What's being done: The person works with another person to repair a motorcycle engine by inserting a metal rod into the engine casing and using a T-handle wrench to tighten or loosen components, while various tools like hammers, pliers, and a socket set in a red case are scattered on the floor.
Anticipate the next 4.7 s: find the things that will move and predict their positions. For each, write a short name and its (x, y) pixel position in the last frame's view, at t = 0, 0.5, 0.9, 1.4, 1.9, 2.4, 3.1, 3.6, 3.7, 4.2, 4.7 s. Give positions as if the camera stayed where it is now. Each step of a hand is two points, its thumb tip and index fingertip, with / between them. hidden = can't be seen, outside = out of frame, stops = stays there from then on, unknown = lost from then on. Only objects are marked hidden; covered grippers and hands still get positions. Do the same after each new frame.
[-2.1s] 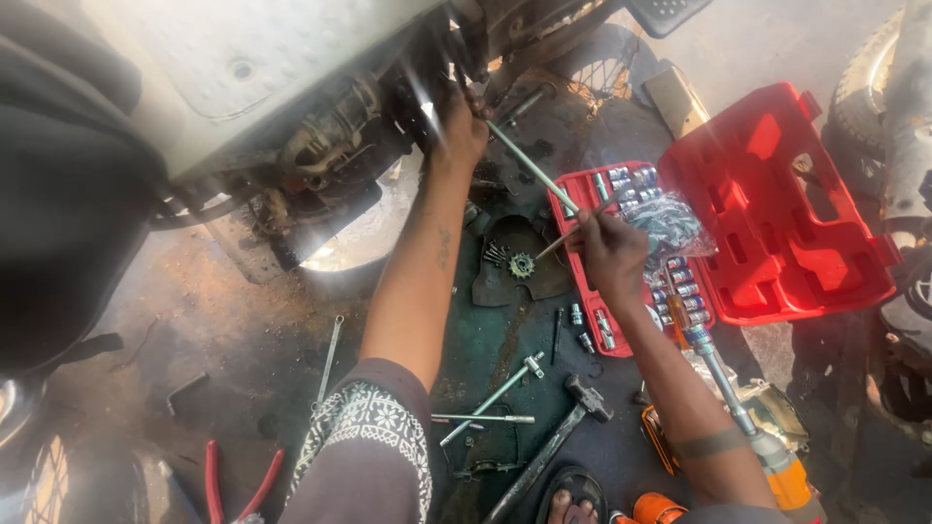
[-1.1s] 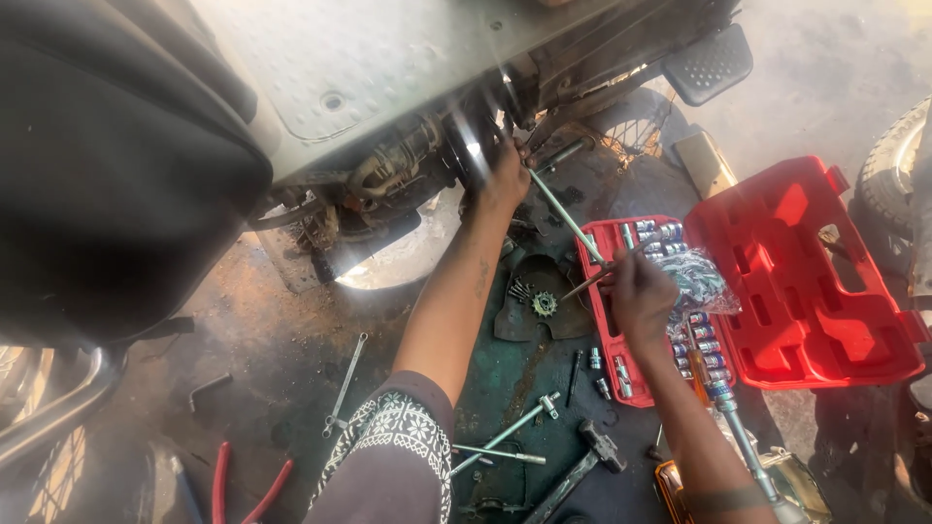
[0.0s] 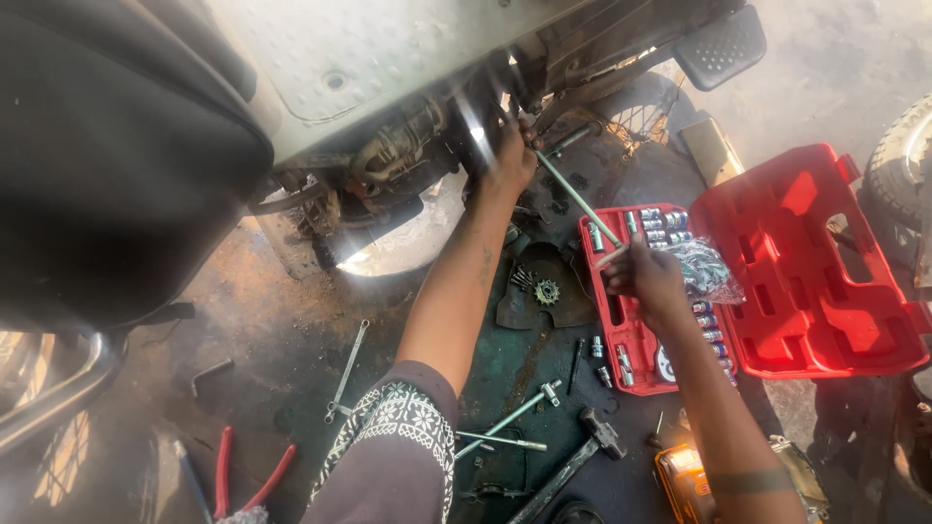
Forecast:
right hand: (631, 231)/(612, 255) (611, 271)/(623, 251) (618, 248)/(624, 244) (642, 235)/(642, 218) (634, 253)/(644, 247) (617, 255)/(627, 256) (614, 274)/(623, 263) (629, 238)/(612, 251) (615, 261)/(647, 243) (625, 224)/(607, 248) (629, 255)/(633, 249)

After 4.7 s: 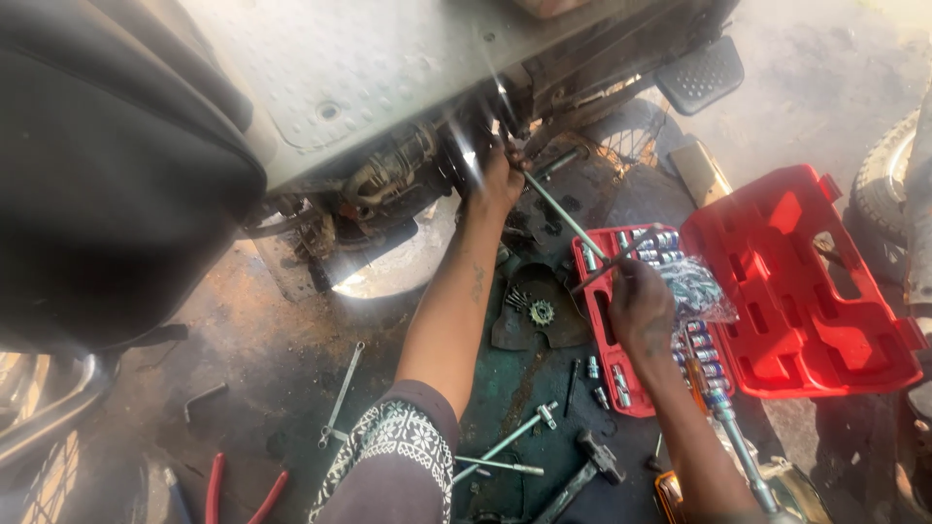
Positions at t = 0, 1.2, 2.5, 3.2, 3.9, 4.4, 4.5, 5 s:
long steel T-handle socket wrench: (565, 217) (565, 222) (556, 209) (558, 212) (548, 214) (555, 208) (556, 222) (517, 250)
left hand: (494, 133)/(506, 135) (502, 141)/(510, 147) (501, 139)/(506, 143) (611, 275)/(599, 244) (623, 268)/(638, 238) (674, 291)/(675, 224) (670, 292)/(654, 223) (551, 344)/(583, 289)
right hand: (616, 273)/(620, 266) (597, 280)/(615, 262) (582, 220)/(607, 251) (579, 246)/(596, 248) (589, 236)/(592, 250) (604, 256)/(590, 237) (581, 262)/(579, 243) (556, 295)/(556, 290)

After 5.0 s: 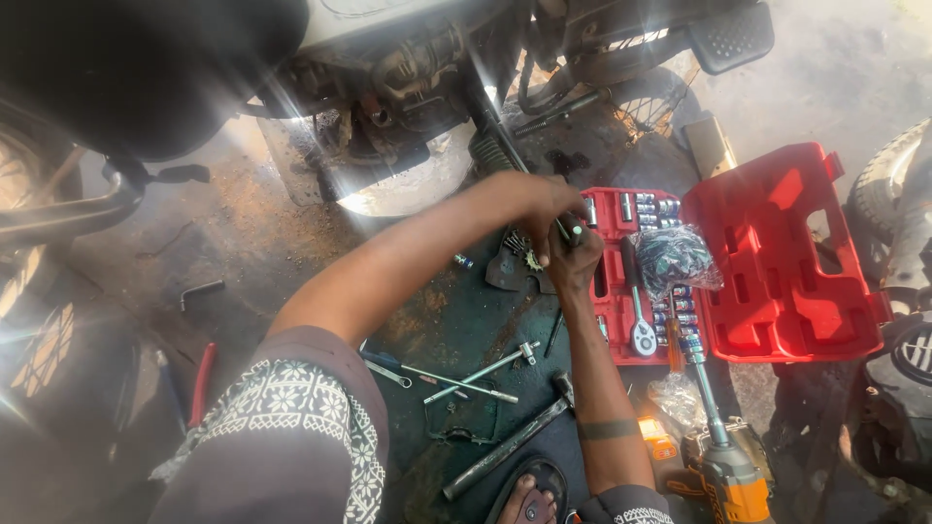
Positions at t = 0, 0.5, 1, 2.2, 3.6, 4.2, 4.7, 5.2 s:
left hand: (540, 264)/(579, 223) (557, 192)/(560, 189) (557, 187)/(560, 187) (557, 199)/(550, 202) (556, 194)/(555, 200) (550, 195)/(563, 198) (560, 201)/(560, 203) (552, 197)/(573, 196)
right hand: (552, 222)/(553, 219) (549, 208)/(559, 191) (565, 232)/(586, 208) (559, 235)/(570, 226) (564, 222)/(563, 236) (558, 235)/(578, 223) (591, 208)/(577, 232) (578, 227)/(591, 219)

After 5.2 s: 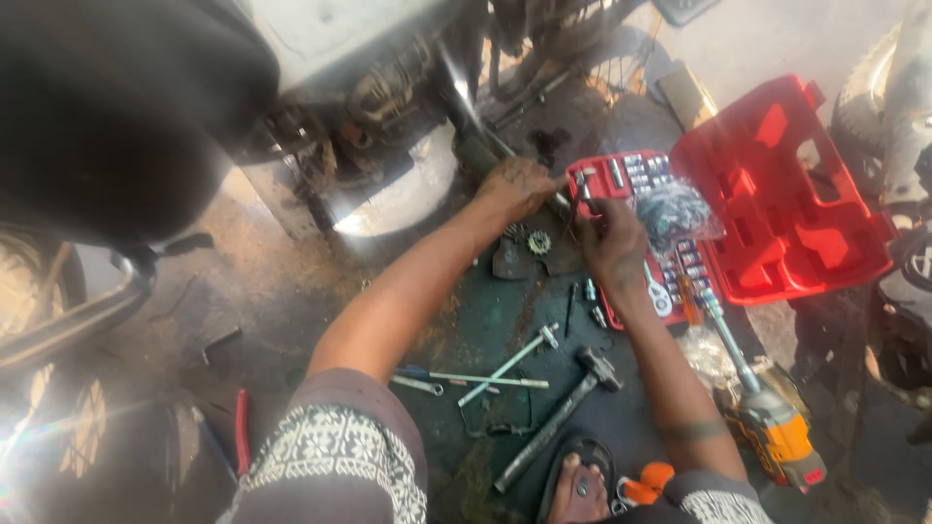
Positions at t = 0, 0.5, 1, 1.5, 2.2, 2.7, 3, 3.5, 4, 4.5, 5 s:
long steel T-handle socket wrench: (520, 162) (521, 161) (532, 166) (537, 174) (522, 160) (512, 152) (517, 158) (519, 162) (519, 171) (524, 172) (528, 173)
left hand: (549, 189)/(568, 184) (552, 188)/(567, 182) (548, 191)/(577, 186) (549, 197)/(577, 189) (552, 187)/(563, 191) (555, 187)/(559, 186) (553, 186)/(555, 190) (553, 193)/(558, 192) stops
right hand: (583, 217)/(594, 206) (566, 215)/(573, 208) (592, 208)/(598, 215) (581, 216)/(589, 223) (561, 219)/(558, 226) (575, 212)/(580, 209) (570, 197)/(576, 203) (571, 211)/(571, 220) (569, 223)/(585, 196) (571, 223)/(598, 201) (577, 227)/(591, 196)

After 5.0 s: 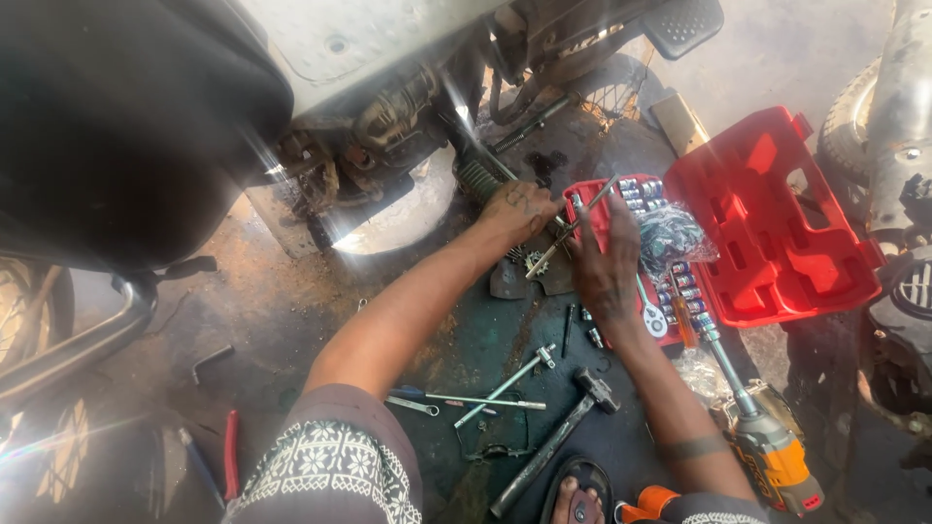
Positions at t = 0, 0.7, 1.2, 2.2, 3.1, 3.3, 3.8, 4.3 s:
long steel T-handle socket wrench: (521, 186) (512, 187) (512, 174) (521, 198) (541, 214) (544, 247) (467, 242) (450, 237)
left hand: (547, 209)/(555, 207) (544, 212)/(560, 202) (521, 219)/(549, 177) (570, 283)/(527, 261) (436, 239)/(444, 260) (439, 221)/(469, 233) (426, 180)/(428, 174) (414, 179)/(416, 171)
right hand: (571, 240)/(585, 209) (561, 229)/(561, 232) (568, 230)/(563, 194) (540, 217)/(581, 209) (566, 254)/(572, 236) (572, 291)/(573, 268) (491, 294)/(495, 268) (479, 282)/(477, 258)

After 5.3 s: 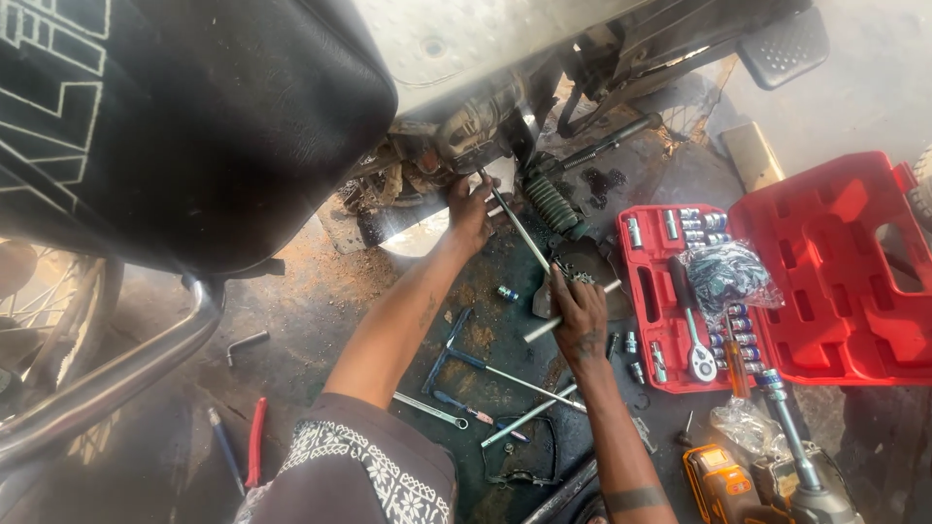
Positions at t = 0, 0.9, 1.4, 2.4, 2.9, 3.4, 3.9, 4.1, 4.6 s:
long steel T-handle socket wrench: (526, 237) (528, 256) (536, 265) (534, 255) (529, 253) (534, 259) (525, 253) (524, 254) (530, 262)
left hand: (490, 179)/(488, 175) (481, 174)/(485, 176) (487, 174)/(483, 176) (489, 165)/(481, 158) (487, 162)/(480, 161) (484, 169)/(479, 167) (480, 160)/(472, 154) (480, 162)/(475, 159) (481, 169)/(476, 167)
right hand: (551, 285)/(551, 266) (538, 283)/(546, 278) (604, 318)/(621, 297) (575, 299)/(570, 308) (567, 301)/(559, 313) (566, 322)/(584, 308) (565, 289)/(544, 312) (549, 310)/(557, 303) (564, 320)/(568, 318)

